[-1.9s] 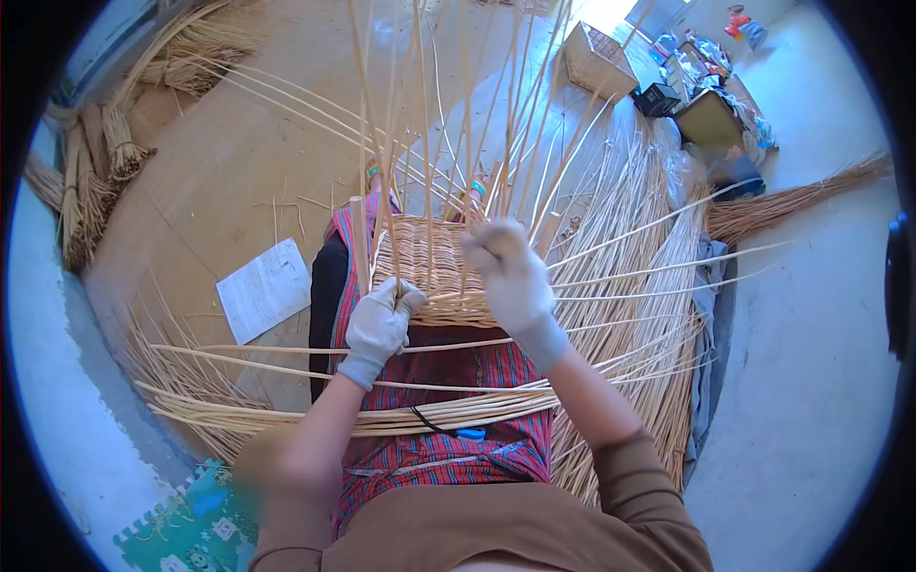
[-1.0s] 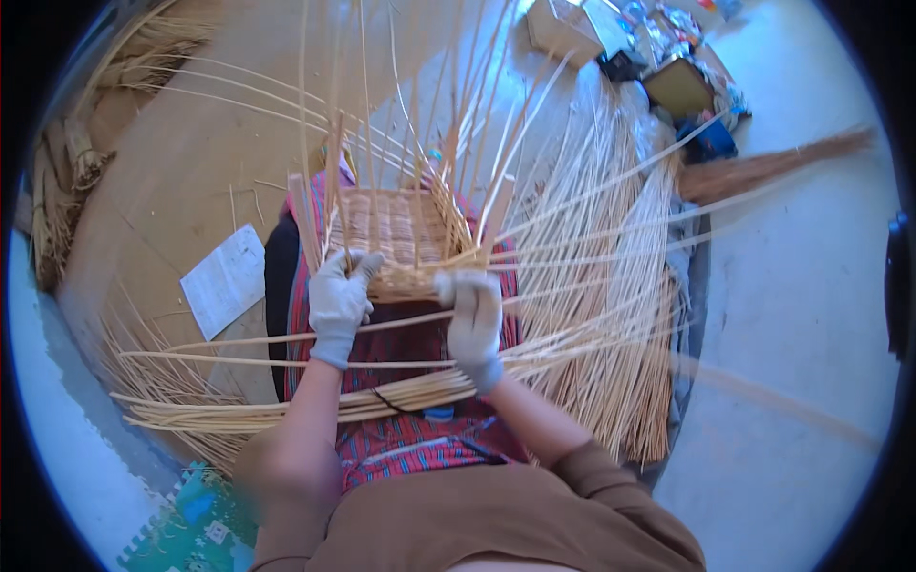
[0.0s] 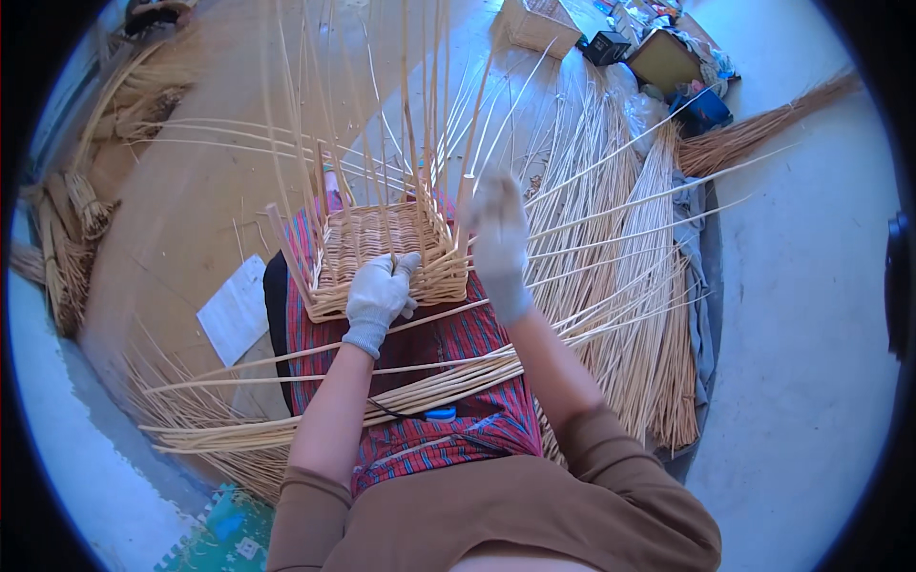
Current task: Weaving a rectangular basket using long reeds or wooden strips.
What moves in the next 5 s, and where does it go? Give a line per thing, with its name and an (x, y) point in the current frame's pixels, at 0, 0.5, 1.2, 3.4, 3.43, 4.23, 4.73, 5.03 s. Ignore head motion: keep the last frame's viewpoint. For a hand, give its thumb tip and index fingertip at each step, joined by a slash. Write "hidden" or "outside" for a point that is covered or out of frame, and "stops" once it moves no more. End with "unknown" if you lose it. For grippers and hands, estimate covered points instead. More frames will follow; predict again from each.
long pale reed: (415, 368) (415, 368) (433, 322) (549, 265) (545, 266) (505, 385) (338, 137) (345, 129)
long pale reed: (444, 315) (444, 315) (415, 312) (386, 335) stops
long pale reed: (494, 164) (576, 231) hidden hidden hidden hidden hidden hidden
left hand: (412, 255)/(408, 273) (428, 255)/(412, 245) (227, 370)/(227, 357) (279, 271)/(327, 285) (299, 275)/(331, 287) (363, 313)/(344, 296) (358, 297)/(341, 301) (353, 293)/(341, 296)
right hand: (465, 201)/(459, 182) (506, 262)/(510, 248) (508, 286)/(515, 277) (428, 283)/(446, 285) (429, 284)/(446, 285) (409, 351)/(410, 358) (327, 214)/(304, 181) (327, 170)/(330, 147)

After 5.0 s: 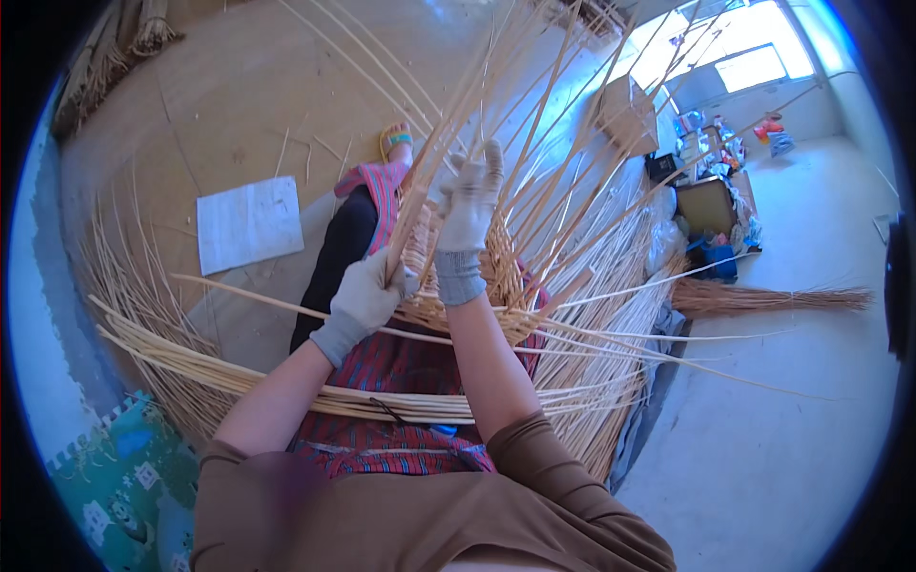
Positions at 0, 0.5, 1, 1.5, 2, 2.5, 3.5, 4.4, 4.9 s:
rectangular wicker basket in progress: (458, 275) (450, 273) (456, 274) (458, 277) (456, 275) (446, 270) (454, 275) (448, 275) (477, 288)
long pale reed: (479, 129) (582, 330) (606, 305) (454, 271) (569, 327) (504, 215) (511, 378) (579, 170) (634, 299)
left hand: (410, 281)/(397, 278) (410, 285)/(397, 287) (413, 284)/(402, 282) (404, 279)/(399, 292) (417, 270)/(415, 261) (437, 285)/(432, 288) (462, 276)/(431, 286) (492, 293)/(481, 299) (488, 336)/(518, 288)
right hand: (478, 166)/(483, 145) (521, 329)/(480, 323) (520, 322)/(480, 319) (433, 338)/(401, 334) (503, 307)/(520, 308) (481, 254)/(498, 230) (542, 369)/(526, 361) (576, 199)/(570, 187) (630, 294)/(628, 285)

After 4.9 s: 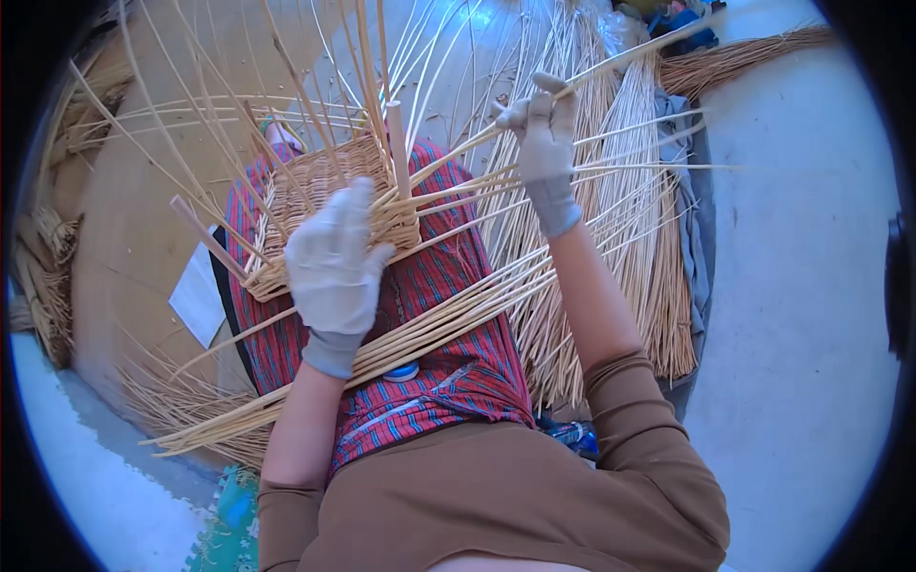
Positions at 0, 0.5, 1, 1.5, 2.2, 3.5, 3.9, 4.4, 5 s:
long pale reed: (551, 97) (521, 104) (244, 276) (233, 258) hidden hidden hidden hidden hidden
long pale reed: (422, 246) (422, 246) (422, 246) (422, 246) (422, 246) (422, 246) (402, 179) (560, 186) (555, 153)
left hand: (390, 248)/(367, 184) (388, 249)/(395, 178) (362, 229)/(372, 183) (260, 209)/(289, 215) (278, 280)/(263, 262) (382, 237)/(395, 183) (256, 269)/(254, 264) (275, 247)/(287, 258) (406, 217)/(405, 211)
right hand: (539, 94)/(532, 85) (512, 92)/(507, 82) (305, 261)/(274, 229) (388, 210)/(413, 169) (412, 174)/(440, 174) (397, 262)/(401, 228) (530, 188)/(537, 175) (577, 178)/(582, 176) (546, 150)/(551, 152)

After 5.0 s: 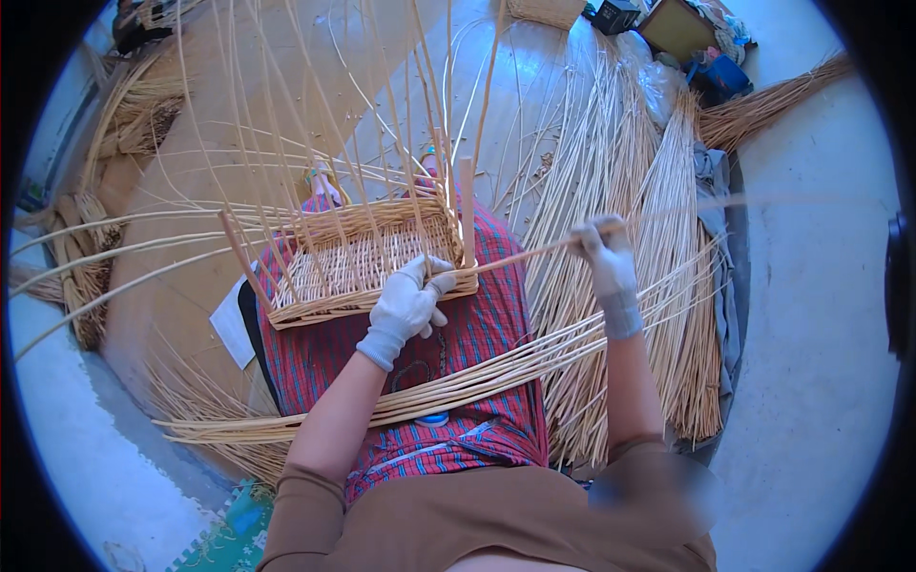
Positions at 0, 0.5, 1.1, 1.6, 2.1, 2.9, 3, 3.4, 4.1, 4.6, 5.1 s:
long pale reed: (587, 236) (547, 222) (606, 199) (606, 199) (606, 199) (606, 199) (606, 199) (606, 199) (597, 185) (637, 184) (719, 263)
left hand: (448, 279)/(448, 273) (445, 263)/(443, 269) (399, 305)/(398, 260) (383, 275)/(390, 233) (421, 280)/(425, 232) (472, 276)/(477, 229) (467, 272)/(474, 232) (468, 277)/(473, 235) (449, 280)/(454, 209) (446, 281)/(457, 214) (448, 285)/(459, 226)
right hand: (583, 222)/(588, 224) (540, 174)/(536, 177) (448, 291)/(448, 242) (408, 275)/(439, 223) (464, 277)/(460, 213) (473, 129)/(448, 142) (457, 120)/(430, 149) (462, 121)/(442, 154) (569, 187)/(543, 170) (562, 187)/(542, 188) (602, 253)/(550, 266)

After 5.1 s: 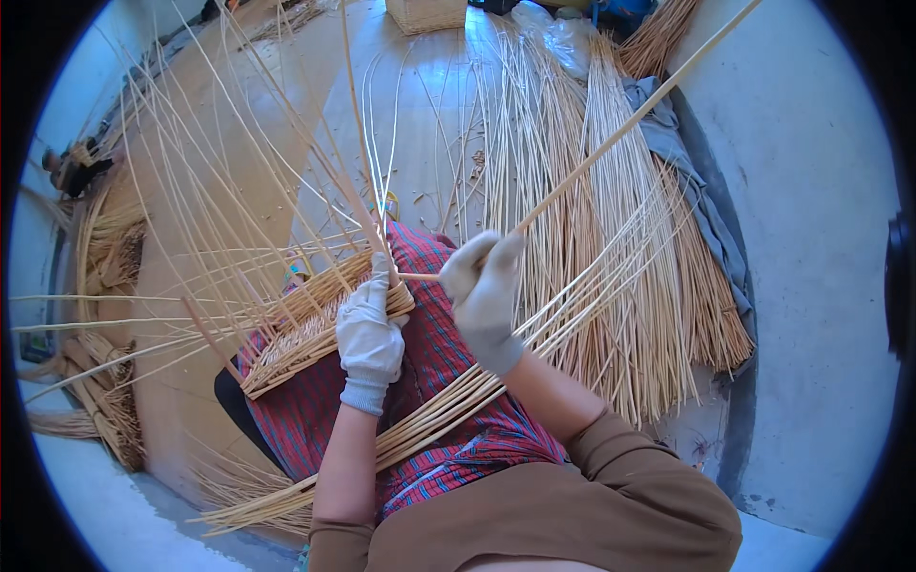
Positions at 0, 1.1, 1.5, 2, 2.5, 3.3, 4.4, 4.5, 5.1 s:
rectangular wicker basket in progress: (318, 326) (334, 303) (344, 298) (332, 316) (323, 314) (309, 320) (325, 318) (324, 317) (334, 318)
long pale reed: (537, 212) (225, 338) (347, 125) (346, 178) (332, 162) hidden hidden hidden hidden
left hand: (398, 317)/(383, 263) (328, 322)/(325, 316) (408, 177)/(389, 146) (383, 201)/(387, 198) (408, 223)/(412, 219) (230, 362)/(248, 355) (248, 367)/(257, 356) (250, 366)/(257, 354) (305, 422)/(301, 412)
right hand: (507, 237)/(462, 270) (383, 304)/(400, 271) (391, 261)/(401, 246) (396, 258)/(399, 247) (399, 259)/(401, 249) (399, 280)/(399, 225) (399, 315)/(395, 307) (393, 313)/(391, 302) (422, 361)/(425, 346)

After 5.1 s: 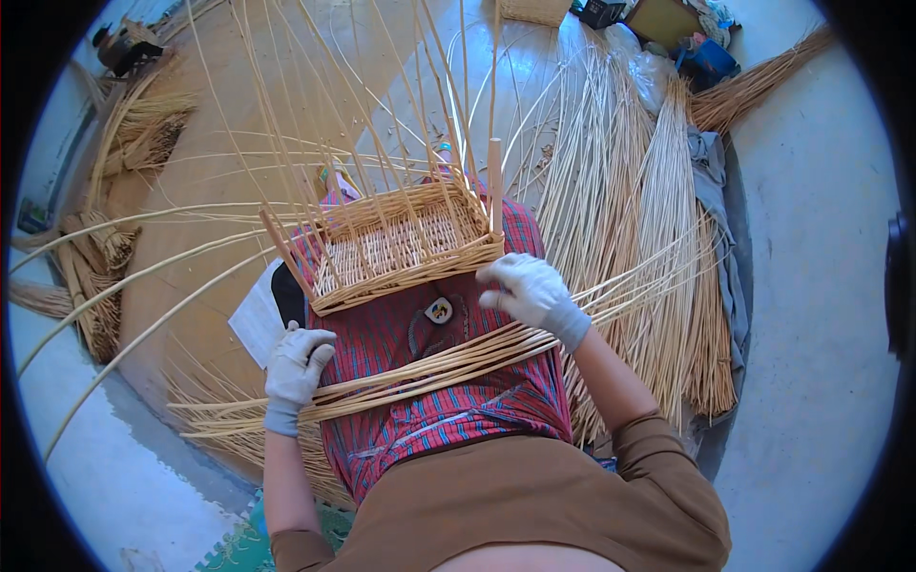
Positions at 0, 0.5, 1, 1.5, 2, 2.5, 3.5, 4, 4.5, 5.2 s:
long pale reed: hidden (507, 240) (574, 220) (589, 225) (368, 82) (583, 202) stops
long pale reed: hidden hidden hidden hidden hidden hidden hidden (434, 365) (526, 278) (565, 220)
left hand: (335, 344)/(332, 333) (306, 338)/(305, 331) (392, 284)/(387, 244) (419, 258)/(411, 232) (428, 240)/(430, 256) (449, 238)/(440, 258) (454, 246)/(445, 260) (325, 323)/(322, 308) (378, 327)/(378, 311) (374, 291)/(357, 244)
right hand: (477, 312)/(482, 299) (550, 233)/(555, 230) (554, 223)/(554, 217) (567, 230)/(568, 226) (390, 130)/(394, 102) (569, 219)/(541, 224) (463, 141)/(465, 172) (438, 362)/(440, 354) (464, 291)/(457, 267) (504, 236)/(508, 237)

